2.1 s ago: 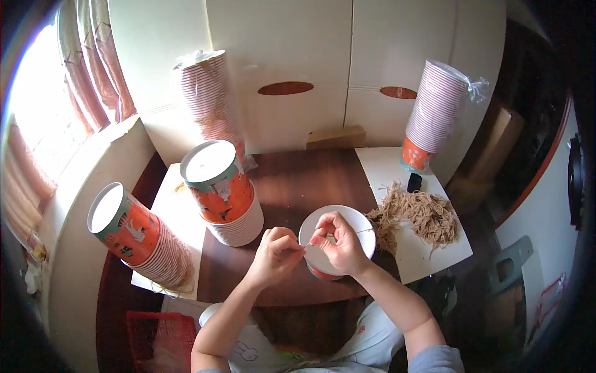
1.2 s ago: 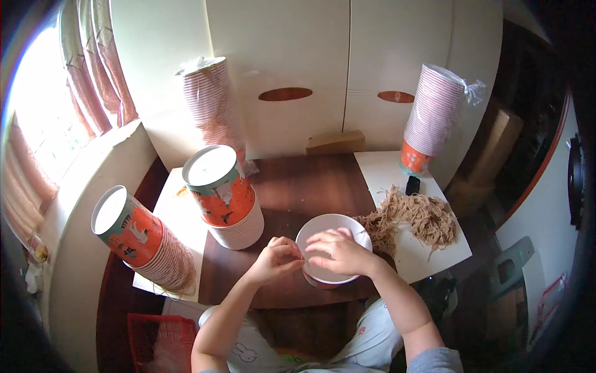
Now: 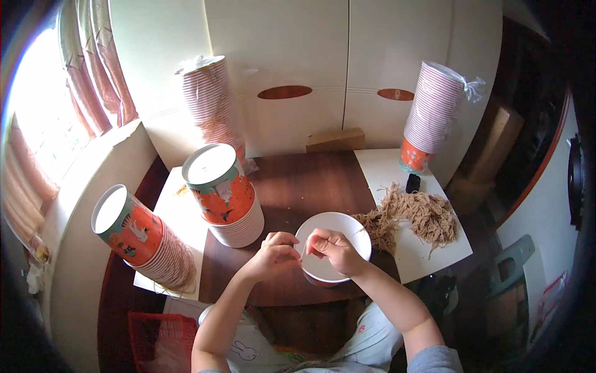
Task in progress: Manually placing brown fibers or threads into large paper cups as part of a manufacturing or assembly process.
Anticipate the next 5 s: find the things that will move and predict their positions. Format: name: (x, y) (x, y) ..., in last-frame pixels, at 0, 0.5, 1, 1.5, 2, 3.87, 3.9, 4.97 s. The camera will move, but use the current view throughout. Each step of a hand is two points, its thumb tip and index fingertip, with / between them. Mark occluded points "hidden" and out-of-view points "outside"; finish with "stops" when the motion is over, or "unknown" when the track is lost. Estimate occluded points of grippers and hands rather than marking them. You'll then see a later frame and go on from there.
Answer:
orange Halloween paper bucket: (333, 248) (325, 245) (236, 203) (106, 189) (126, 223) stops
orange Halloween paper bucket: (218, 184) (218, 184) (218, 184) (218, 184) (218, 184) (293, 218) (293, 223) (310, 246)
brown twine strand: (304, 250) (306, 262) (240, 313) hidden hidden hidden hidden hidden
left hand: (297, 265)/(297, 259) (296, 251)/(292, 242) (199, 229)/(197, 230) (97, 216)/(92, 219) (98, 238)/(84, 223) (222, 189)/(234, 186) (227, 196)/(239, 194) (270, 249)/(261, 242)
right hand: (311, 239)/(309, 255) (315, 262)/(315, 269) (256, 325)/(258, 319) (149, 272)/(140, 257) (183, 312)/(164, 294) (328, 302)/(319, 297) (334, 293)/(325, 286) (354, 226)/(358, 214)

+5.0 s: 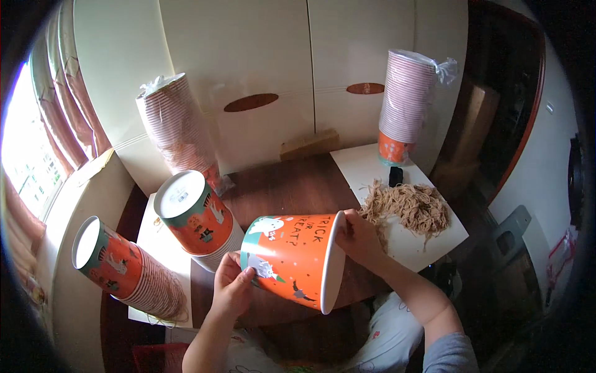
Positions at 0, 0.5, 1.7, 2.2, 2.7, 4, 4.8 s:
orange Halloween paper bucket: (293, 260) (288, 252) (307, 265) (309, 268) stops
brown twine strand: hidden hidden hidden (373, 190) (318, 226) (330, 248) (330, 246)
left hand: (251, 270)/(241, 264) (231, 250)/(239, 252) (272, 273)/(266, 253) (270, 265)/(265, 251) (298, 274)/(294, 263) (261, 267)/(267, 259) (251, 267)/(250, 263)
right hand: (338, 231)/(340, 219) (340, 227)/(335, 224) (364, 235)/(367, 233) (369, 195)/(366, 194) (308, 230)/(303, 232) (279, 264)/(278, 262) (278, 266)/(279, 261)

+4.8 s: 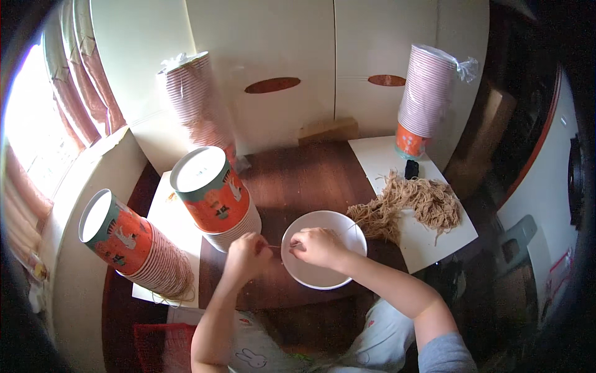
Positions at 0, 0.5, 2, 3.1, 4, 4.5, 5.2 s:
brown twine strand: (345, 231) (291, 253) (279, 251) (281, 251) (279, 253) (279, 256) (278, 250)
left hand: (264, 248)/(263, 244) (265, 240)/(266, 240) (276, 253)/(273, 249) (274, 253)/(278, 249) (274, 251)/(278, 254) (269, 248)/(276, 249) (271, 245)/(270, 247)
right hand: (292, 249)/(292, 244) (297, 246)/(297, 243) (282, 257)/(280, 245) (282, 250)/(288, 238) (282, 253)/(282, 247) stops

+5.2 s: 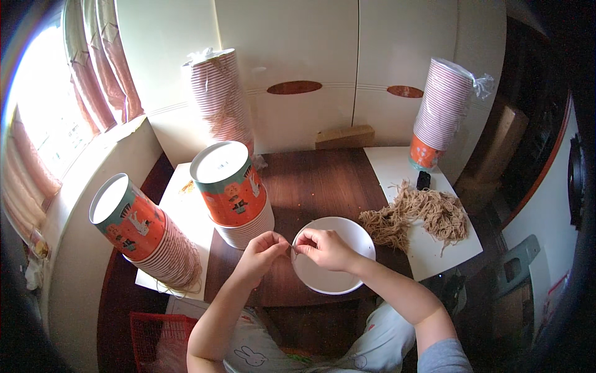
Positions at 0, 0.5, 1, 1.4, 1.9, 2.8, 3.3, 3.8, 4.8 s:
orange Halloween paper bucket: (333, 256) (328, 256) (327, 256) (325, 255) (327, 256) (323, 255) (325, 260) (321, 263) (331, 325)
brown twine strand: (292, 247) (292, 248) (294, 248) (295, 248) (295, 249) (292, 251) (294, 258) (289, 328) outside
left hand: (286, 242)/(285, 244) (285, 252)/(287, 245) (290, 249)/(291, 248) (289, 247)/(290, 246) (291, 250)/(290, 245) (280, 250)/(277, 244) (285, 259)/(282, 252) (285, 291)/(283, 287) (294, 357)/(292, 343)
right hand: (298, 247)/(299, 246) (296, 246)/(298, 246) (295, 248)/(297, 247) (298, 247)/(301, 246) (298, 244)/(300, 244) (300, 246)/(301, 245) (302, 258)/(300, 267) (297, 366)/(294, 363) outside

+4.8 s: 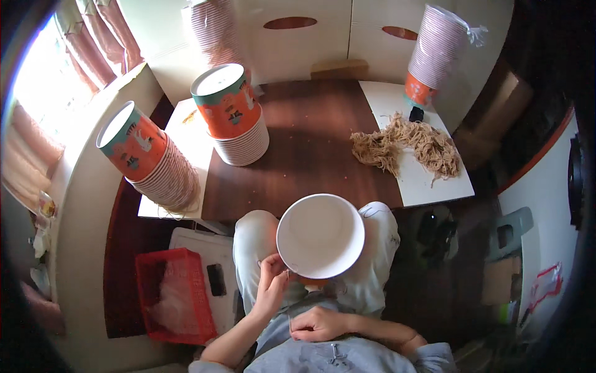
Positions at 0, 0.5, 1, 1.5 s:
brown twine strand: (289, 312) (298, 309) (302, 310) (305, 307)
left hand: (283, 271)/(283, 256) (295, 289)/(303, 291) (297, 285)/(303, 285) (299, 273)/(305, 275)
right hand: (296, 335)/(298, 334) (308, 348)/(309, 347) (312, 346)/(314, 345) (319, 352)/(322, 348)

